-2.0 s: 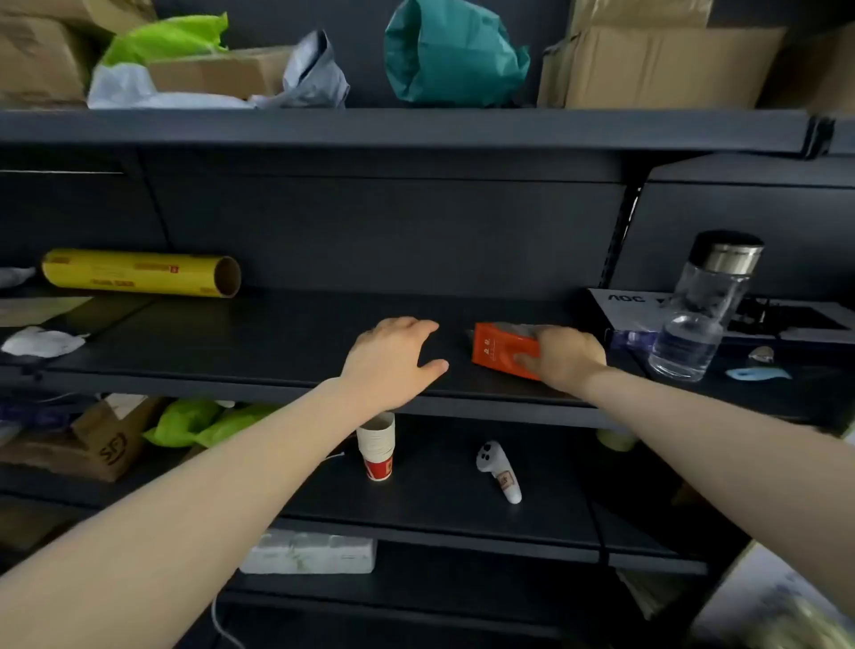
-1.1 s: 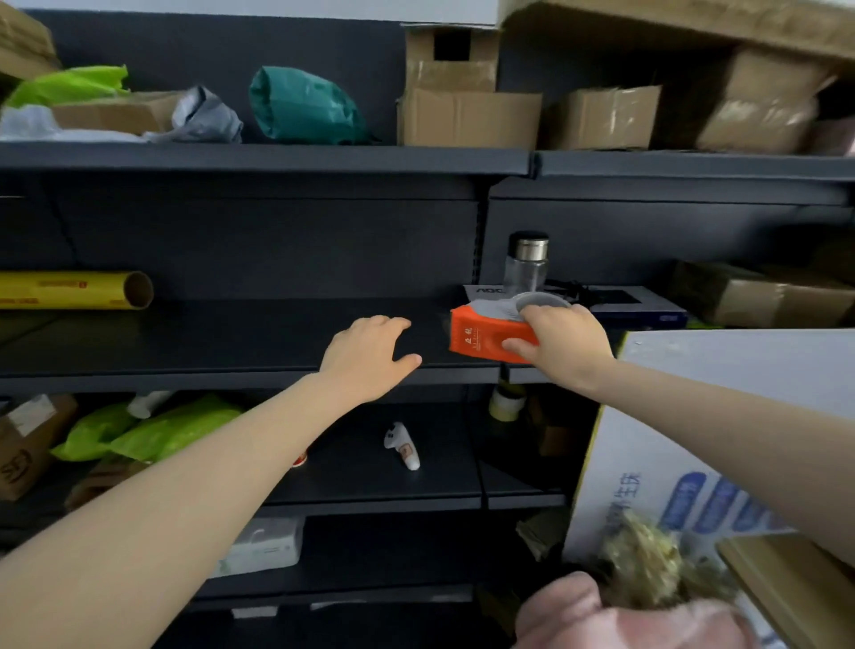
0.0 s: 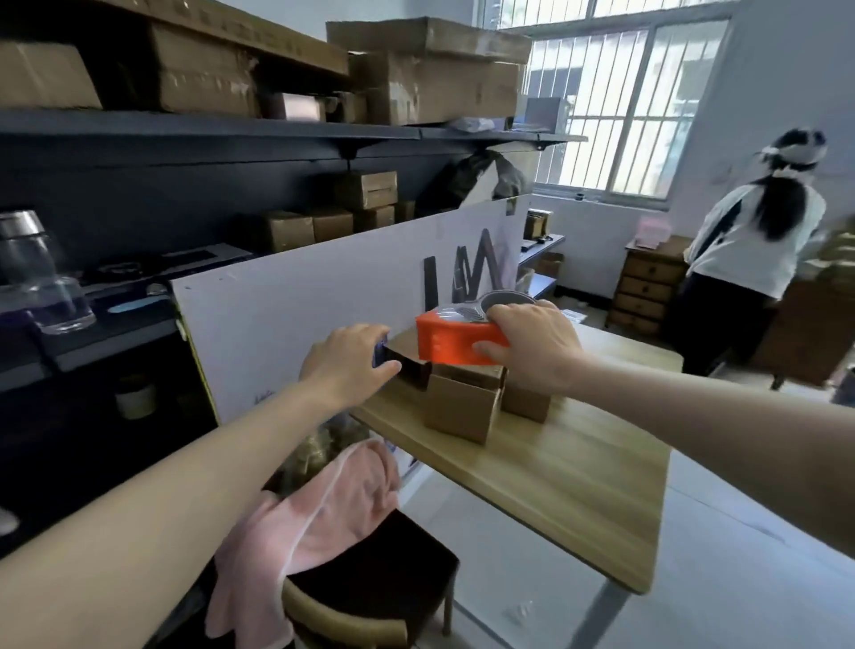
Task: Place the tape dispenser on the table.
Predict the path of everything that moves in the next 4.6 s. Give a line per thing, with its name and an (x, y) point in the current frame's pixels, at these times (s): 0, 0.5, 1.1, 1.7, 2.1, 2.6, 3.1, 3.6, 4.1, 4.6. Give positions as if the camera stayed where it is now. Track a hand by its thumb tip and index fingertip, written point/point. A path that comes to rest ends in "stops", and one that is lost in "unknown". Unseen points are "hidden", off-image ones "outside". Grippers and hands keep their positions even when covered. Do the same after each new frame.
orange tape dispenser: (468, 335) (643, 372) outside outside (854, 321) (809, 299) (786, 295) (702, 279) (647, 274) (607, 267)
left hand: (401, 356)/(389, 322) (555, 373)/(543, 328) (792, 385)/(758, 339) (823, 369)/(790, 334) (753, 321)/(729, 298) (731, 301)/(711, 281) (714, 292)/(691, 278) (645, 288)/(624, 278) (607, 289)/(587, 282) (596, 294)/(576, 291)
right hand: (473, 338)/(494, 334) (652, 377)/(679, 376) outside outside outside (815, 299)/(819, 296) (791, 296)/(797, 296) (707, 279)/(705, 278) (651, 274)/(651, 273) (608, 267)/(610, 263)

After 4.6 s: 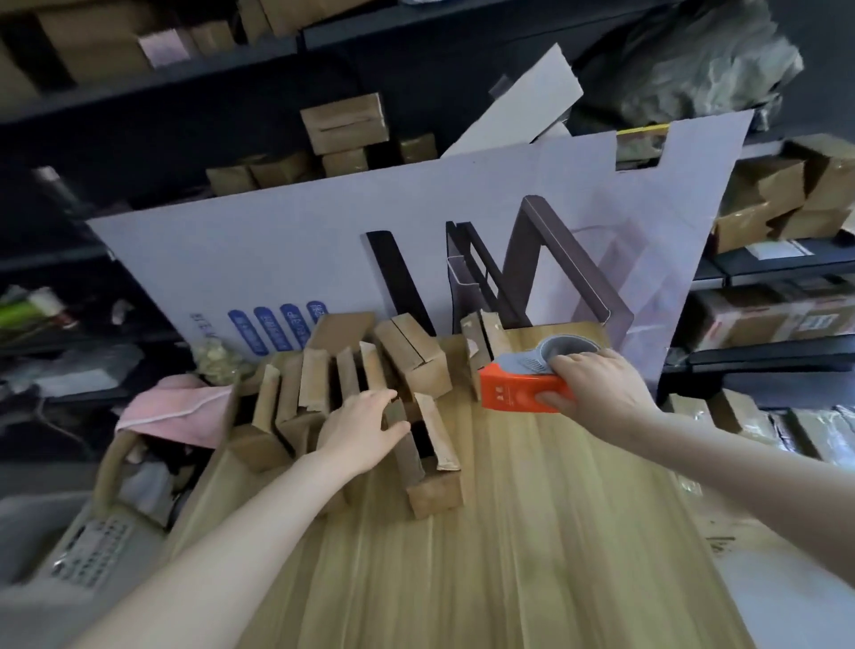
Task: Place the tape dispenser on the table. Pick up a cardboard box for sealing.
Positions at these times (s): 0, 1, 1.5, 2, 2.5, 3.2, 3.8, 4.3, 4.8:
orange tape dispenser: (532, 383) (507, 405) (529, 430) (540, 454) (520, 458) (481, 439) (521, 481) (522, 489) (527, 490)
small brown cardboard box: (427, 458) (433, 458) (473, 483) (488, 514) stops
left hand: (409, 418)/(396, 386) (434, 418)/(383, 412) (465, 475)/(469, 430) (467, 503)/(503, 472) (467, 416)/(474, 423) (435, 421)/(438, 423) (379, 458)/(381, 467) (390, 472)/(391, 479) (417, 496)/(414, 499)
right hand: (535, 382)/(562, 377) (512, 415)/(533, 420) (532, 439)/(554, 446) (545, 465)/(564, 472) (530, 468)/(539, 468) (471, 432)/(498, 451) (503, 473)/(532, 478) (504, 480)/(532, 479) (508, 480)/(536, 479)

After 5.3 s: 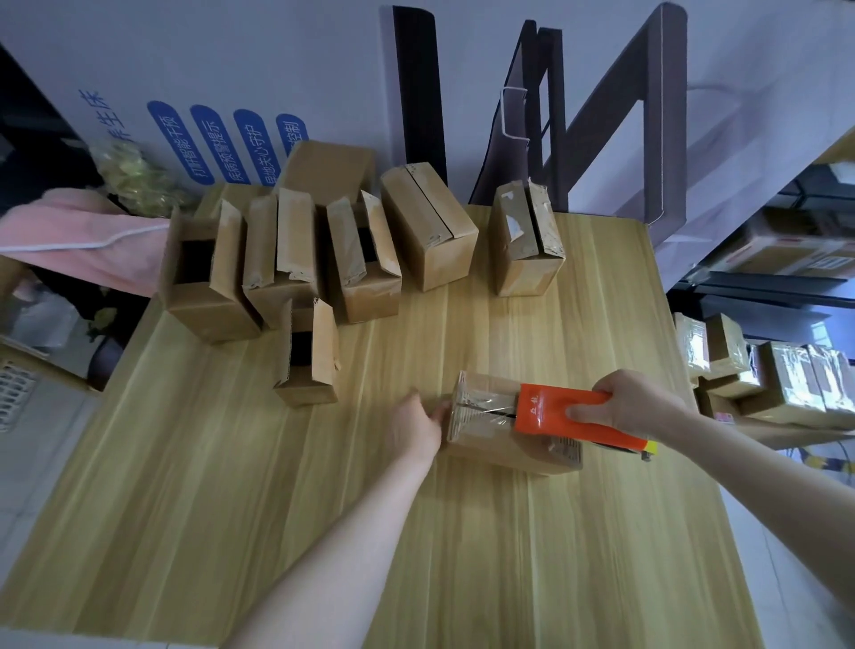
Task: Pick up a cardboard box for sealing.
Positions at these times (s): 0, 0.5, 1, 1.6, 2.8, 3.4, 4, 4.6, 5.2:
orange tape dispenser: (581, 419) (576, 424) (572, 437) (677, 500) (597, 490) (644, 451) (658, 430) (645, 422) (629, 414)
small brown cardboard box: (512, 427) (512, 427) (509, 435) (515, 428) (518, 428) (492, 461) (492, 482) stops
left hand: (446, 397)/(417, 392) (467, 386)/(463, 395) (519, 378)/(518, 379) (511, 377)/(508, 386) (525, 380)/(508, 393) (493, 425)/(454, 414) (587, 360)/(600, 374) (580, 359)/(578, 354) (558, 355)/(557, 356)
right hand: (561, 406)/(589, 406) (556, 408)/(588, 412) (560, 419)/(589, 439) (669, 492)/(703, 514) (592, 471)/(590, 481) (652, 446)/(665, 483) (672, 436)/(688, 467) (651, 414)/(666, 449) (639, 413)/(657, 443)

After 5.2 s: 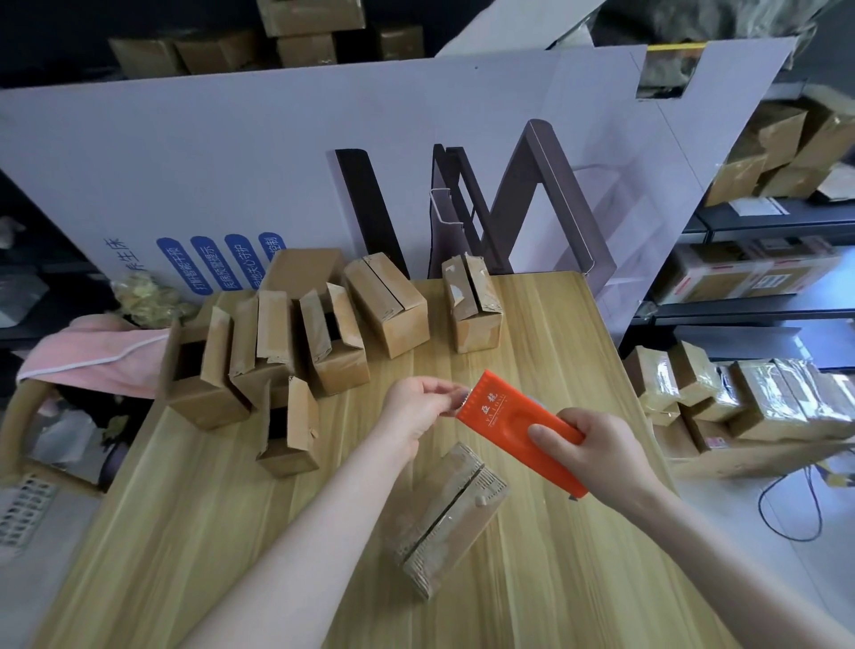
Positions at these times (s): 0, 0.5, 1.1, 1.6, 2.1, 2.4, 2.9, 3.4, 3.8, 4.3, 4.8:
orange tape dispenser: (524, 431) (593, 478) (599, 536) (556, 522) (542, 495) (533, 483) (538, 468) (537, 491) (549, 470) (534, 442) (533, 443)
small brown cardboard box: (445, 519) (445, 519) (445, 519) (445, 519) (454, 519) (455, 520) (460, 524) (463, 532) (475, 533) (501, 494) (502, 494)
left hand: (468, 392)/(466, 393) (419, 391)/(430, 384) (450, 440)/(451, 439) (445, 438)/(449, 438) (455, 448)/(442, 441) (454, 449)/(441, 439) (451, 450)/(449, 443) (453, 455)/(446, 449) (445, 461)/(442, 469) (442, 460)/(416, 448) (465, 420)/(459, 438)
right hand: (530, 428)/(549, 452) (592, 472)/(623, 502) (591, 519)/(620, 548) (552, 506)/(576, 526) (540, 482)/(567, 496) (534, 472)/(554, 485) (529, 450)/(532, 465) (531, 478)/(532, 494) (549, 456)/(569, 485) (540, 430)/(550, 466) (540, 432)/(546, 464)

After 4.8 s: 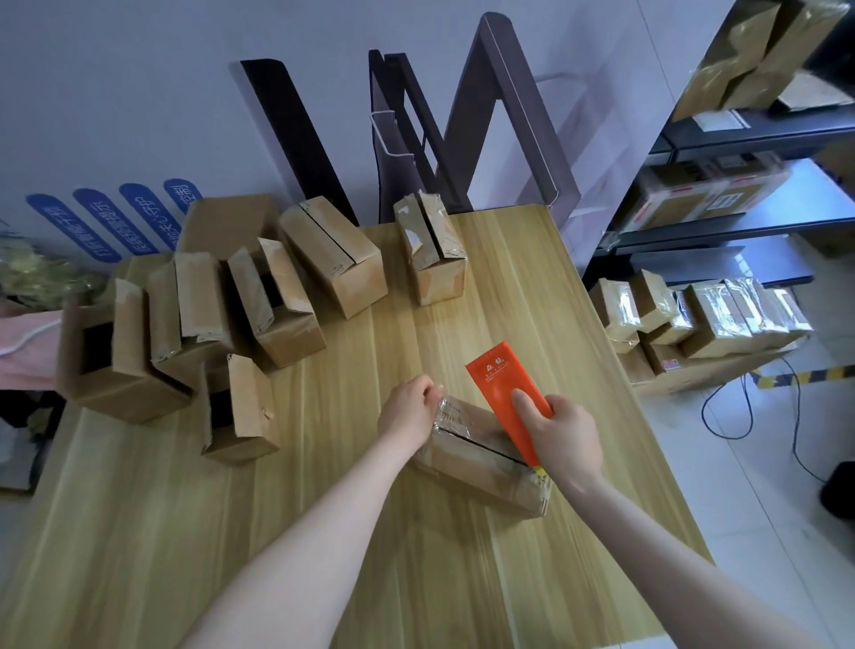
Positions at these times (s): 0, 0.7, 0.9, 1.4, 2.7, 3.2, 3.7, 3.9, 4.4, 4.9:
orange tape dispenser: (512, 401) (519, 403) (520, 404) (560, 392) (516, 420) (504, 412) (500, 406) (515, 409) (588, 449) (570, 454)
small brown cardboard box: (481, 455) (483, 457) (483, 456) (490, 461) (436, 471) stops
left hand: (436, 382)/(431, 401) (435, 387)/(450, 402) (428, 387)/(446, 399) (492, 433)/(480, 415) (437, 370)/(442, 400) (433, 370)/(444, 384) (426, 365)/(440, 367) (411, 362)/(427, 362) (419, 375)/(419, 375) (426, 394)/(431, 391)
right hand: (519, 390)/(526, 422) (524, 392)/(532, 429) (527, 397)/(538, 436) (570, 378)/(566, 410) (523, 415)/(538, 439) (507, 404)/(528, 434) (501, 394)/(527, 427) (519, 401)/(551, 430) (589, 439)/(623, 467) (564, 440)/(594, 459)

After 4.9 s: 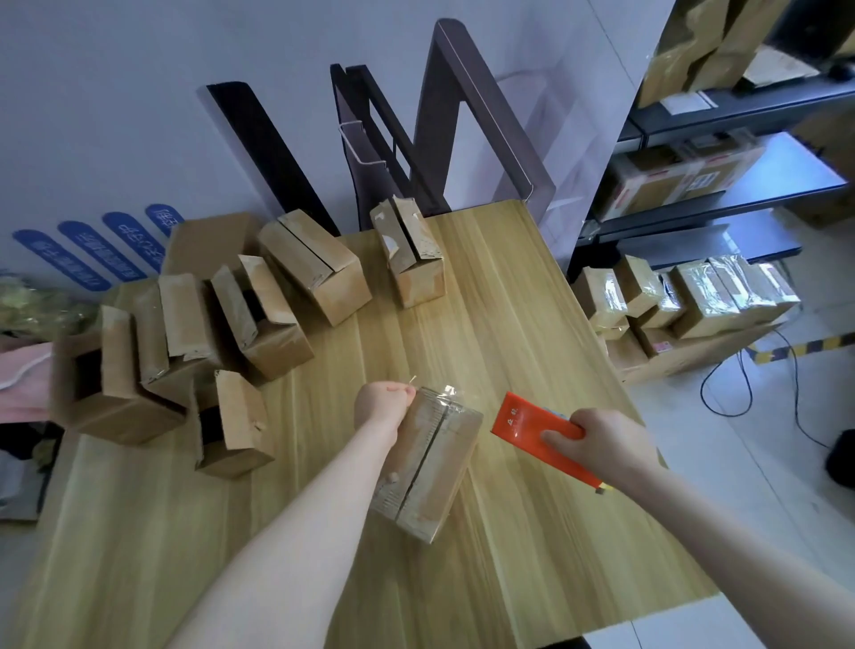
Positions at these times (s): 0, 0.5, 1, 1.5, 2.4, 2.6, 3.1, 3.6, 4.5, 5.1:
orange tape dispenser: (550, 440) (526, 445) (523, 470) (498, 457) (511, 442) (498, 428) (474, 417) (487, 418) (494, 417) (521, 402)
small brown cardboard box: (425, 463) (428, 465) (404, 473) (403, 471) (391, 480) (424, 478) (455, 472) (459, 469) (452, 469) (432, 398)
left hand: (411, 394)/(415, 390) (386, 384)/(386, 375) (401, 380)/(403, 399) (402, 380)/(403, 397) (401, 429)/(394, 403) (392, 429)/(372, 433) (385, 445)/(383, 442) (438, 419)/(434, 383) (440, 417)/(438, 397) (412, 426)/(386, 397)
right hand: (544, 428)/(575, 444) (523, 432)/(550, 453) (524, 468)/(556, 491) (495, 445)/(523, 461) (507, 424)/(534, 446) (500, 410)/(526, 443) (475, 401)/(499, 435) (493, 407)/(509, 443) (498, 405)/(509, 443) (525, 394)/(524, 436)

